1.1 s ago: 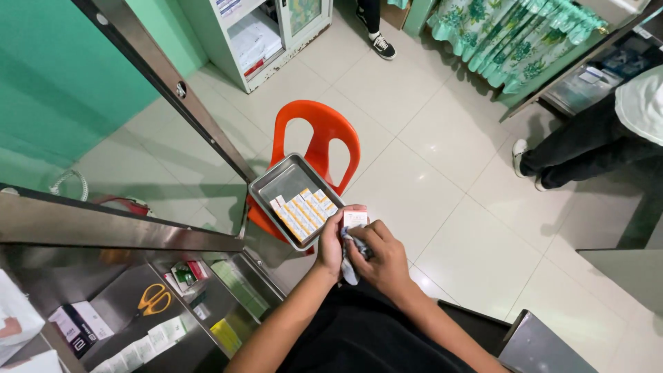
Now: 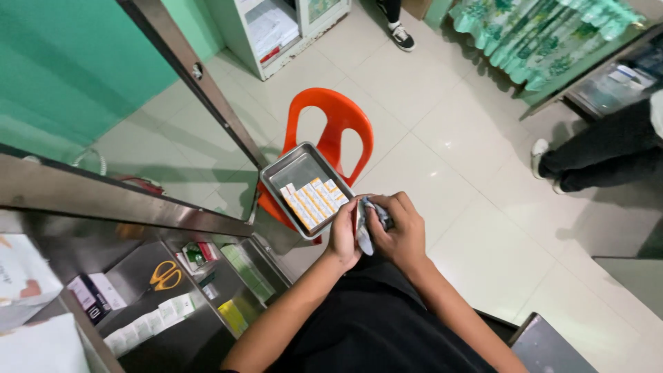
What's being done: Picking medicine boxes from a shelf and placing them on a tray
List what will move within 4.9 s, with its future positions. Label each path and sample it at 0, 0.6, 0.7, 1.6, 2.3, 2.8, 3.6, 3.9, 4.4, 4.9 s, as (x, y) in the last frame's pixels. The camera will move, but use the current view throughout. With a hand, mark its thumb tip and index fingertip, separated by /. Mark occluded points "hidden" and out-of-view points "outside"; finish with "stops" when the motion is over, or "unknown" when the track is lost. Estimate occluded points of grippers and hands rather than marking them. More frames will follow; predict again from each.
white and orange medicine box: (364, 206) (356, 205) (355, 200) (361, 202) (355, 196) (362, 195) (363, 199) (363, 199) (363, 203) (359, 198)
blue-gray cloth: (369, 224) (354, 238) (361, 221) (374, 210) (361, 222) (368, 215) (367, 221) (359, 234) (362, 235) (365, 216)
left hand: (355, 197)/(373, 193) (343, 193)/(365, 188) (347, 194)/(367, 189) (359, 186)/(364, 193) (351, 181)/(364, 190) (356, 177)/(368, 185) (361, 182)/(371, 189) (352, 179)/(367, 185) (354, 187)/(370, 190) (356, 184)/(371, 189)
right hand: (368, 209)/(368, 200) (350, 222)/(349, 214) (356, 208)/(356, 199) (374, 200)/(373, 191) (361, 211)/(360, 200) (366, 203)/(366, 194) (367, 208)/(366, 199) (357, 221)/(356, 211) (360, 219)/(360, 209) (362, 207)/(362, 198)

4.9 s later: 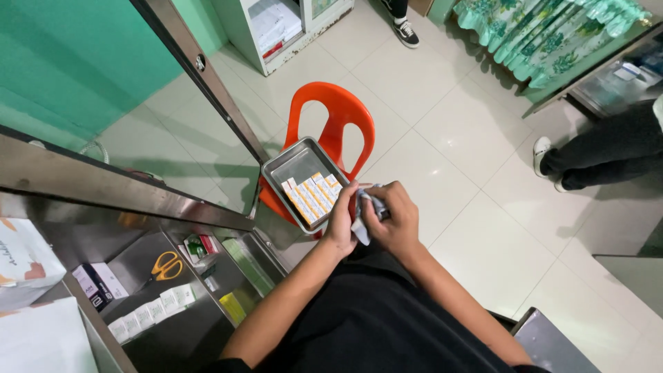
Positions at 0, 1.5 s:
blue-gray cloth: (367, 212) (363, 232)
right hand: (363, 203)/(364, 194) (360, 216)/(360, 207)

